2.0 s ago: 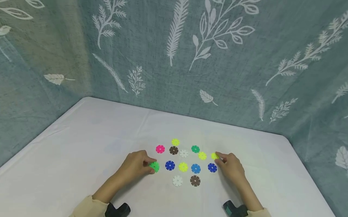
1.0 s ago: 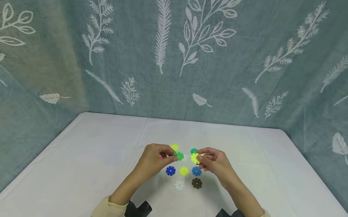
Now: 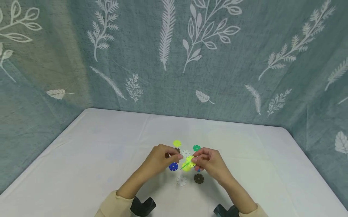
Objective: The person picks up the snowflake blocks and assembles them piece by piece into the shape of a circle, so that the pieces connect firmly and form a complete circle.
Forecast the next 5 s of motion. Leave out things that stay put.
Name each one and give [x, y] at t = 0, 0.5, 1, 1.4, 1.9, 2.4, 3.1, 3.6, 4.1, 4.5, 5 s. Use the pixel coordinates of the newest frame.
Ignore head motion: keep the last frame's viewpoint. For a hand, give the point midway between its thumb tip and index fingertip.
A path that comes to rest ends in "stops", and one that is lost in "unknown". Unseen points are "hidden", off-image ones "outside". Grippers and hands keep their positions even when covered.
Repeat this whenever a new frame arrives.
green snowflake block: [185, 166] [176, 164] [176, 164] [173, 164] [179, 165] [181, 167] [180, 173] [176, 177] [169, 175] [170, 177] [172, 179]
yellow snowflake block: [190, 161] [181, 158] [181, 157] [178, 157] [182, 159] [185, 162] [185, 167] [181, 172] [172, 170] [173, 171] [175, 172]
dark blue snowflake block: [215, 164] [215, 164] [214, 164] [216, 165] [200, 158] [193, 160] [190, 164] [188, 164] [179, 163] [180, 164] [182, 165]
left hand: [177, 159] [173, 157] [172, 155] [170, 155] [173, 157] [176, 160] [175, 163] [181, 165] [171, 163] [171, 165] [173, 166]
right hand: [184, 157] [195, 150] [207, 161] [207, 163] [195, 156] [188, 159] [184, 162] [182, 164] [191, 172] [191, 177] [192, 170]

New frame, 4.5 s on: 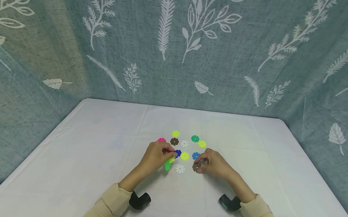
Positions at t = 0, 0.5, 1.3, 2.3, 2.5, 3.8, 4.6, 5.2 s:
green snowflake block: [168, 166] [170, 168] [172, 169] [173, 185] [170, 185] [166, 177] [173, 181] [169, 183]
yellow snowflake block: [171, 160] [173, 161] [176, 163] [175, 175] [172, 175] [165, 167] [171, 173] [168, 174]
dark blue snowflake block: [178, 153] [180, 154] [184, 157] [182, 169] [179, 169] [169, 160] [175, 165] [173, 166]
brown snowflake block: [197, 167] [195, 162] [191, 157] [189, 163] [186, 164] [174, 154] [180, 159] [178, 162]
white snowflake block: [180, 169] [180, 169] [180, 169] hidden hidden [188, 154] [186, 157] [182, 157]
left hand: [169, 154] [171, 155] [175, 157] [177, 160] [177, 162] [166, 152] [171, 156] [175, 157]
right hand: [189, 166] [189, 159] [184, 154] [180, 157] [178, 157] [180, 155] [179, 156] [176, 155]

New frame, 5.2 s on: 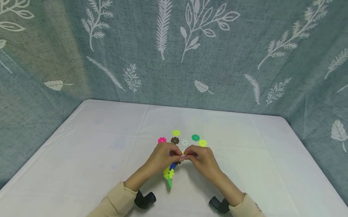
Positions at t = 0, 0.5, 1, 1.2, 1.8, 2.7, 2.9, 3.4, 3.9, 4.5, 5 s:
green snowflake block: [170, 183] [167, 181] [170, 181] [170, 182] [167, 182] [178, 197] [175, 198] [169, 193] [171, 192] [176, 189] [183, 190]
yellow snowflake block: [169, 174] [165, 172] [168, 173] [167, 173] [166, 173] [173, 189] [169, 189] [163, 185] [164, 185] [169, 184] [175, 186]
dark blue snowflake block: [173, 166] [169, 164] [170, 165] [170, 166] [171, 166] [174, 180] [170, 181] [163, 177] [164, 177] [168, 174] [173, 177]
brown snowflake block: [178, 162] [173, 159] [175, 159] [174, 160] [176, 162] [174, 171] [171, 171] [163, 167] [163, 167] [167, 165] [171, 168]
white snowflake block: [183, 156] [179, 154] [180, 154] [179, 154] [182, 156] [180, 165] [176, 165] [168, 161] [168, 161] [172, 159] [174, 162]
light blue snowflake block: hidden [197, 155] [197, 156] [196, 156] [190, 157] [186, 161] [183, 161] [175, 155] [174, 155] [176, 154] [178, 155]
left hand: [176, 157] [171, 155] [172, 155] [171, 155] [174, 157] [174, 155] [173, 157] [164, 153] [163, 154] [166, 152] [168, 154]
right hand: [177, 154] [190, 150] [190, 154] [189, 152] [184, 152] [179, 154] [175, 154] [177, 151] [179, 155] [181, 152] [179, 151]

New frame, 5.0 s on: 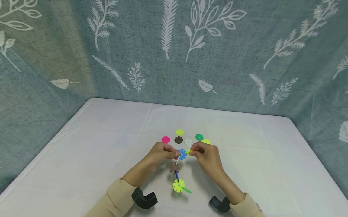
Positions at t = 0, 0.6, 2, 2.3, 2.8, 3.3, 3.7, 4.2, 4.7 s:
green snowflake block: [186, 190] [183, 191] [175, 188] [175, 187] [178, 188] [180, 193] [190, 195] [182, 192] [179, 190]
yellow snowflake block: [179, 186] [175, 185] [168, 183] [168, 183] [170, 184] [172, 189] [181, 194] [173, 193] [170, 192]
dark blue snowflake block: [177, 176] [174, 177] [166, 175] [166, 175] [168, 175] [169, 180] [176, 188] [167, 187] [165, 186]
brown snowflake block: [175, 168] [172, 168] [164, 168] [164, 167] [166, 167] [167, 172] [170, 182] [161, 181] [158, 180]
white snowflake block: [178, 161] [176, 161] [168, 162] [168, 161] [171, 161] [170, 165] [171, 173] [160, 172] [158, 171]
light blue snowflake block: [182, 154] [180, 155] [173, 157] [173, 157] [175, 157] [174, 160] [171, 164] [160, 164] [157, 164]
yellow snowflake block: [189, 153] [186, 152] [179, 151] [179, 151] [181, 150] [179, 155] [174, 160] [164, 158] [161, 157]
yellow snowflake block: [207, 142] [207, 142] [206, 144] [200, 145] [188, 148] [185, 152] [180, 154] [169, 152] [166, 151]
left hand: [172, 154] [172, 148] [171, 151] [171, 150] [173, 149] [174, 153] [170, 148] [161, 149] [158, 149]
right hand: [183, 151] [180, 151] [198, 143] [192, 142] [182, 144] [179, 147] [175, 148] [171, 149] [169, 153]

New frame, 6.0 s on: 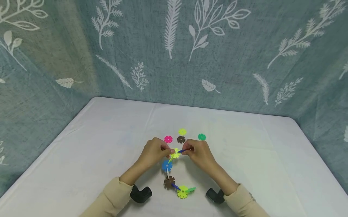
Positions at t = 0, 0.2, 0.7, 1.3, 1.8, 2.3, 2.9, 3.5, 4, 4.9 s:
green snowflake block: [191, 190] [191, 190] [188, 189] [191, 185] [194, 184] [197, 184] [191, 192] [203, 192] [200, 194] [200, 184]
yellow snowflake block: [183, 192] [183, 192] [180, 192] [183, 188] [186, 188] [189, 188] [183, 194] [194, 197] [194, 200] [195, 191]
dark blue snowflake block: [176, 187] [176, 187] [173, 186] [176, 185] [178, 184] [181, 186] [176, 189] [187, 195] [185, 198] [187, 191]
brown snowflake block: [169, 182] [170, 182] [167, 181] [169, 181] [171, 182] [174, 182] [169, 185] [179, 194] [177, 197] [178, 192]
white snowflake block: [167, 174] [168, 174] [165, 173] [165, 175] [167, 174] [170, 176] [166, 177] [174, 187] [171, 191] [172, 187]
light blue snowflake block: [167, 166] [167, 166] [165, 166] [163, 167] [165, 167] [168, 168] [167, 169] [170, 178] [167, 183] [166, 181]
yellow snowflake block: [171, 160] [171, 160] [167, 160] [166, 159] [168, 159] [170, 161] [171, 162] [171, 171] [167, 174] [166, 173]
yellow snowflake block: [175, 154] [175, 154] [172, 156] [170, 155] [171, 154] [173, 156] [176, 158] [173, 162] [168, 166] [165, 164]
dark blue snowflake block: [184, 151] [183, 150] [179, 149] [176, 148] [178, 148] [180, 149] [182, 151] [179, 157] [174, 159] [170, 157]
teal snowflake block: [202, 137] [202, 137] [202, 137] [201, 137] [201, 136] [186, 145] [187, 150] [184, 152] [179, 154] [174, 151]
right hand: [176, 150] [175, 150] [181, 138] [195, 134] [195, 134] [180, 141] [179, 145] [177, 147] [177, 138] [184, 142]

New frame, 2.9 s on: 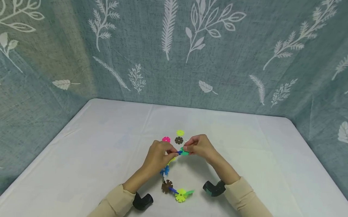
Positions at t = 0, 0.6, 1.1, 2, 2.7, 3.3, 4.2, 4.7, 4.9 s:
green snowflake block: [189, 193] [200, 193] [198, 195] [198, 185] [197, 183] [197, 182] [197, 178] [195, 175] [195, 174]
yellow snowflake block: [181, 195] [192, 198] [191, 201] [192, 192] [192, 190] [194, 191] [194, 187] [193, 183] [192, 182]
dark blue snowflake block: [173, 190] [185, 196] [183, 199] [184, 192] [185, 191] [186, 193] [186, 190] [186, 187] [185, 186]
brown snowflake block: [167, 186] [176, 195] [174, 198] [176, 193] [177, 192] [178, 195] [179, 193] stops
white snowflake block: [164, 178] [171, 188] [168, 192] [170, 188] stops
light blue snowflake block: [165, 171] [168, 180] [165, 184] [164, 182] [165, 181] [165, 185] stops
yellow snowflake block: [169, 163] [169, 172] [165, 176] [164, 174] [165, 173] [164, 177] [163, 179] stops
yellow snowflake block: [173, 159] [171, 163] [166, 167] [163, 165] [163, 164] [162, 168] [161, 171] stops
dark blue snowflake block: [179, 153] [176, 158] [171, 161] [168, 158] [168, 157] [167, 161] [164, 164] [161, 164] [161, 163]
teal snowflake block: [184, 151] [181, 153] [177, 155] [172, 152] [172, 152] [172, 156] [168, 159] [164, 159] [163, 160]
white snowflake block: hidden hidden hidden [189, 143] [180, 149] [177, 153] [173, 152] [169, 152] [169, 151]
left hand: [171, 153] [168, 148] [167, 151] [162, 150] [162, 149] [162, 153] [164, 154] [160, 153] [160, 153]
right hand: [177, 146] [174, 148] [175, 139] [182, 143] [174, 148] [173, 151] [168, 150] [173, 137] [172, 139]

